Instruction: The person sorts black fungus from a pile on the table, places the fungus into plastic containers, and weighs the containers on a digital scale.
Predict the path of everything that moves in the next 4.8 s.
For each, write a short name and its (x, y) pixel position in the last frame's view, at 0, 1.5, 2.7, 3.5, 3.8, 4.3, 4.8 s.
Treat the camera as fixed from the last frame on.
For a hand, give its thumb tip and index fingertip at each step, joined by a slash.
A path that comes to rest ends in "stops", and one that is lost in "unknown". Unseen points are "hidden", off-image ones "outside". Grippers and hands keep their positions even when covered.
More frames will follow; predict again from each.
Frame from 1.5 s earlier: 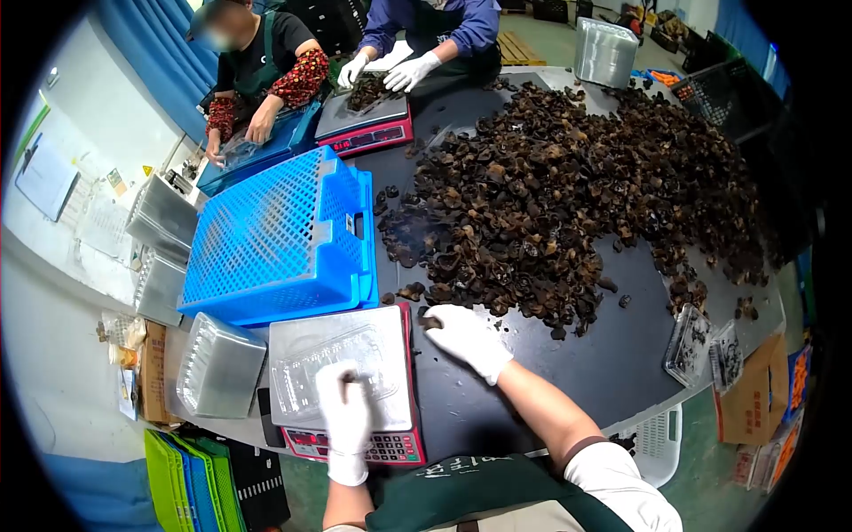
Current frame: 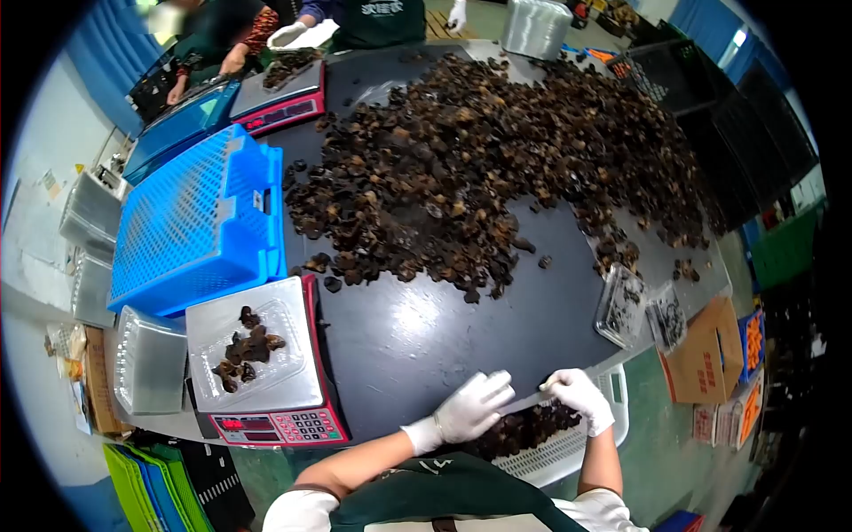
handful of black fungus: hidden hidden (409, 306) (444, 331) stops
left hand: (492, 417)/(503, 386) (346, 224)/(320, 222) (407, 390)/(412, 370) (392, 390)/(378, 358) (386, 371)/(370, 342) (393, 324)/(392, 314) (405, 370)/(408, 361)
right hand: (548, 389)/(545, 391) (455, 257)/(451, 244) (457, 375)/(451, 349) (431, 356)/(425, 344) (425, 345)/(410, 338) (423, 361)/(419, 342) (485, 359)/(482, 350)

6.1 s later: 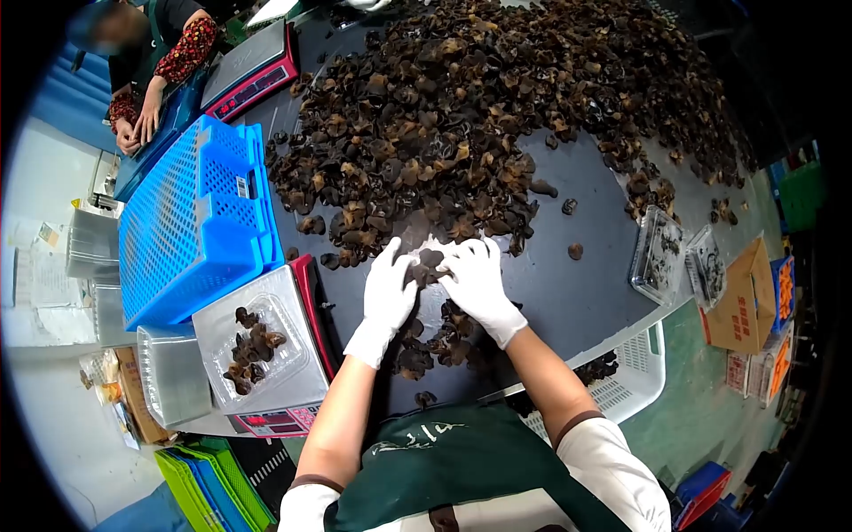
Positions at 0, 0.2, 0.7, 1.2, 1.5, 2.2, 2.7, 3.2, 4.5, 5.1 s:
handful of black fungus: (437, 343) (437, 343) (437, 343) (437, 343) (437, 343) (437, 343) (436, 328) (418, 323) (320, 316) (245, 353)
left hand: (413, 279)/(411, 259) (391, 302)/(388, 289) (409, 299)/(404, 271) (379, 295)/(372, 278) (366, 314)/(355, 291) (418, 278)/(414, 258) (432, 395)/(406, 334) (440, 366)/(396, 303) (256, 355)/(246, 337) (244, 362)/(213, 343)
right hand: (444, 276)/(445, 268) (483, 294)/(478, 288) (472, 327)/(465, 311) (426, 287)/(419, 280) (415, 295)/(416, 288) (534, 337)/(529, 316) (480, 366)/(474, 320) (440, 354)/(426, 298) (327, 307)/(318, 288) (278, 381)/(232, 322)

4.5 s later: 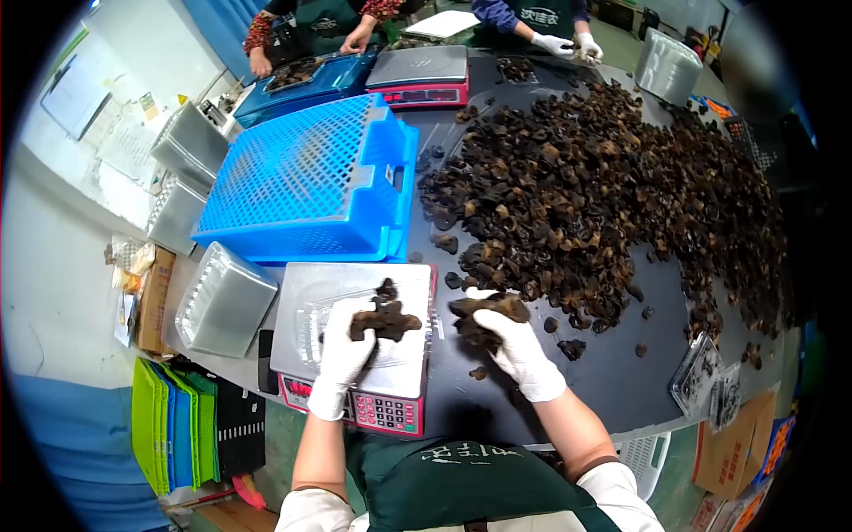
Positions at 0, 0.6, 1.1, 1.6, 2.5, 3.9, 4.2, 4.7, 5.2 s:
clear plastic container: (375, 323) (366, 325) (365, 325) (370, 327) (374, 325) (327, 192) (295, 139) stops
clear plastic container: hidden hidden hidden hidden hidden hidden hidden (219, 293) (262, 233)
handful of black fungus: (485, 321) (367, 324) (369, 323) (370, 327) (389, 320) (332, 188) (297, 136) stops
left hand: (363, 330)/(366, 309) (345, 331)/(321, 299) (351, 361)/(320, 289) (373, 362)/(352, 300) (259, 366)/(238, 348) (262, 246)/(261, 237) (208, 290)/(205, 286) (213, 300)/(213, 304) (258, 254)/(256, 254)
right hand: (479, 316)/(473, 297) (391, 362)/(378, 290) (401, 348)/(391, 277) (385, 348)/(369, 294) (518, 308)/(523, 305) (383, 192)/(381, 182) (348, 187)/(352, 173) (523, 274)/(511, 268) (565, 314)/(554, 307)

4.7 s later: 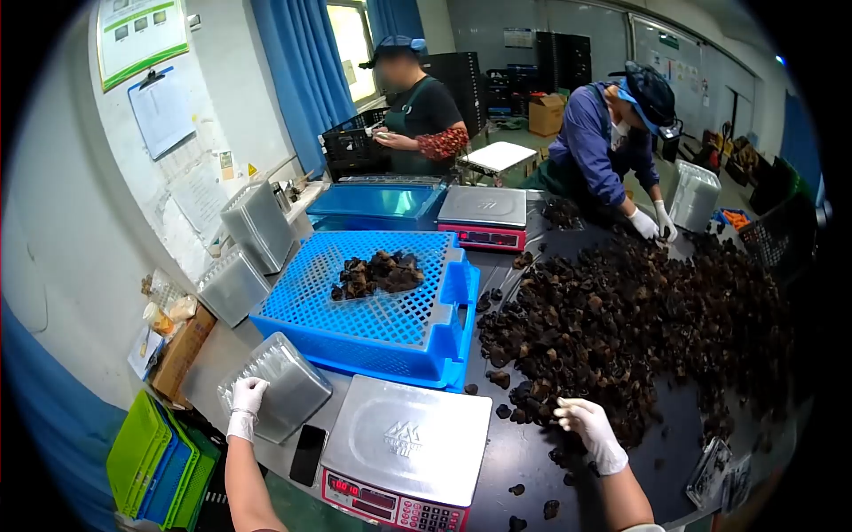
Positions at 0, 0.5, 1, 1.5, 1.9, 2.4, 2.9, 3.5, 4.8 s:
clear plastic container: (273, 379) (354, 346) (380, 300) (405, 392) (428, 446) stops
left hand: (266, 384)/(264, 387) (351, 366)/(349, 365) (387, 318)/(390, 318) (395, 409)/(401, 406) (421, 492)/(425, 474) (575, 460)/(585, 432) (538, 497)/(541, 491) (571, 445)/(576, 437) (531, 459)/(538, 447)
right hand: (569, 406)/(559, 402) (598, 437)/(589, 432) (615, 448)/(607, 445) (615, 444)/(612, 438) (569, 451)/(577, 428) (615, 449)/(633, 424) (594, 485)/(595, 480) (595, 467)/(595, 465) outside

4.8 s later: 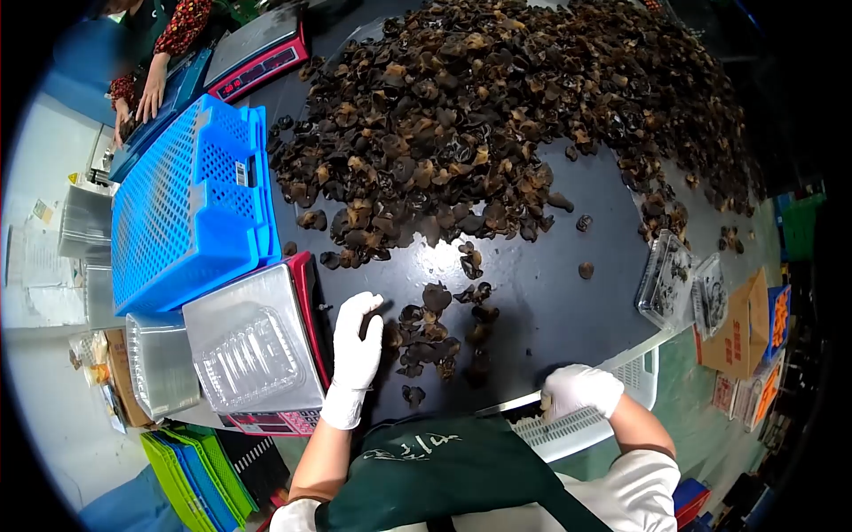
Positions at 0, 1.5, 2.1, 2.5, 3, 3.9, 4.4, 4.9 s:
handful of black fungus: (431, 335) (414, 350) (484, 317) (341, 348) (237, 379) (245, 366) stops
left hand: (375, 320)/(377, 302) (425, 376)/(403, 308) (419, 367)/(417, 356) (202, 371)/(199, 368) (204, 369)/(204, 355) (402, 281)/(384, 248) (393, 366)/(386, 344) (413, 396)/(398, 358)
right hand: (550, 398)/(552, 394) (434, 376)/(419, 363) (509, 301)/(472, 303) (331, 355)/(318, 346) (245, 408)/(216, 370) (494, 253)/(500, 250) (522, 264)/(526, 264) (450, 336)/(441, 303)

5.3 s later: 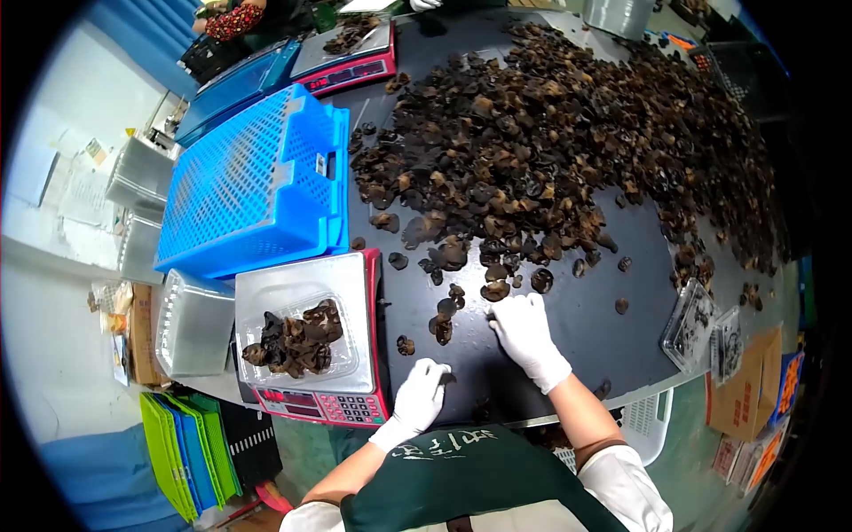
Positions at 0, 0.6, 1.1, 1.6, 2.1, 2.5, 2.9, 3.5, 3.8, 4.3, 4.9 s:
small handful of black fungus: hidden hidden hidden hidden (483, 296) (480, 312) (389, 319) (307, 340) (348, 318) stops
left hand: (442, 385)/(448, 370) (428, 358)/(432, 349) (267, 357)/(250, 339) (255, 359)/(233, 337) (443, 372)/(440, 340) (442, 368)/(448, 357) (240, 343)/(240, 329) (247, 360)/(253, 342) (225, 378)/(227, 362) (233, 375)/(223, 360) (260, 377)/(257, 353)
right hand: (491, 325)/(491, 317) (441, 329)/(438, 316) (316, 313)/(312, 307) (371, 289)/(365, 261) (497, 270)/(478, 277) (498, 288)/(477, 291) (373, 327)/(368, 310) (296, 364)/(276, 338) (364, 336)/(362, 325) (531, 428)/(527, 419) (479, 396)/(480, 393)

